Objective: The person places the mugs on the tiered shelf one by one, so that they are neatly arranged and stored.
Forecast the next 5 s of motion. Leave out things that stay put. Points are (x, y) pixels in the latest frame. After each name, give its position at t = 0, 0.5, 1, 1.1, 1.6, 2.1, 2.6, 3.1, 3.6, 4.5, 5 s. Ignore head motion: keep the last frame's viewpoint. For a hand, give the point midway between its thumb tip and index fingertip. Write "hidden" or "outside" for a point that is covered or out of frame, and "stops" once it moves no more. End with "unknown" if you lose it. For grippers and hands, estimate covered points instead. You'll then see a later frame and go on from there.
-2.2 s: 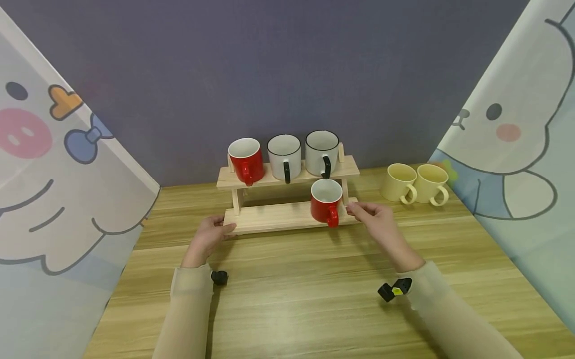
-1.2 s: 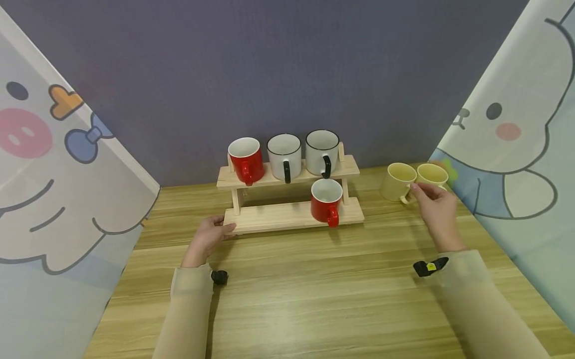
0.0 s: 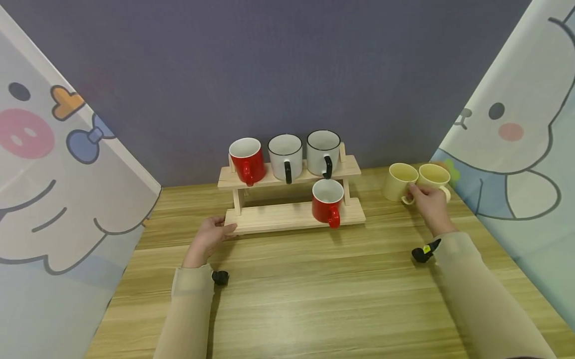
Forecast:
pale yellow mug: (401, 182) (398, 183) (396, 187) (394, 189) (391, 192) (384, 200) (375, 216) (359, 236) (331, 238) (288, 218) (289, 204)
right hand: (416, 188) (411, 188) (407, 195) (406, 196) (403, 202) (402, 215) (399, 233) (388, 251) (355, 255) (293, 233) (284, 220)

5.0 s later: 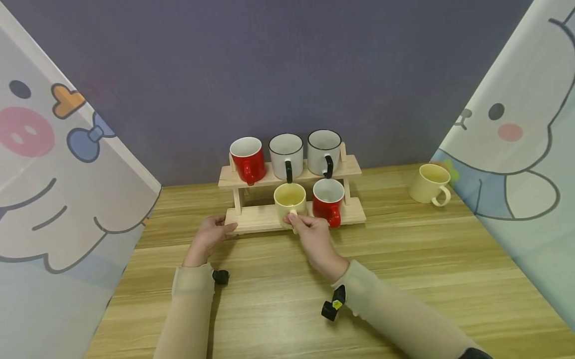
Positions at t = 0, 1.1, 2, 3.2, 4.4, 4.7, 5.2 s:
right hand: (285, 219) (290, 223) (320, 221) (398, 191) (456, 187) (450, 190) (443, 190)

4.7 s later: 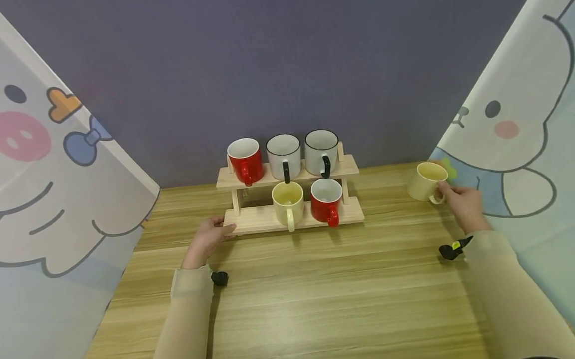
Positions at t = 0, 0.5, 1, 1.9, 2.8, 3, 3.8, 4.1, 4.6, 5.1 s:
pale yellow mug: (428, 182) (427, 182) (415, 184) (385, 207) (333, 248) (313, 251) (254, 228) (253, 214) (251, 207) (250, 207)
right hand: (448, 189) (441, 188) (432, 192) (412, 220) (360, 260) (338, 264) (257, 247) (247, 232) (241, 226) (243, 228)

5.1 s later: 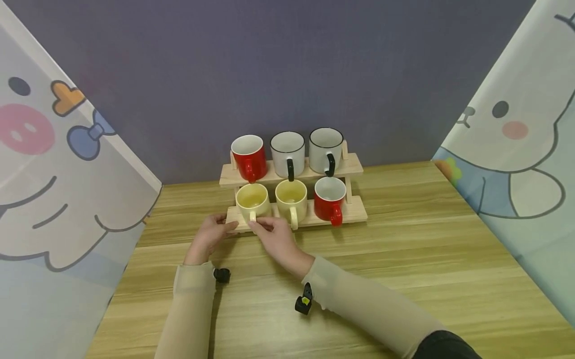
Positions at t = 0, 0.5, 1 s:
right hand: (246, 225) (261, 232) (291, 234)

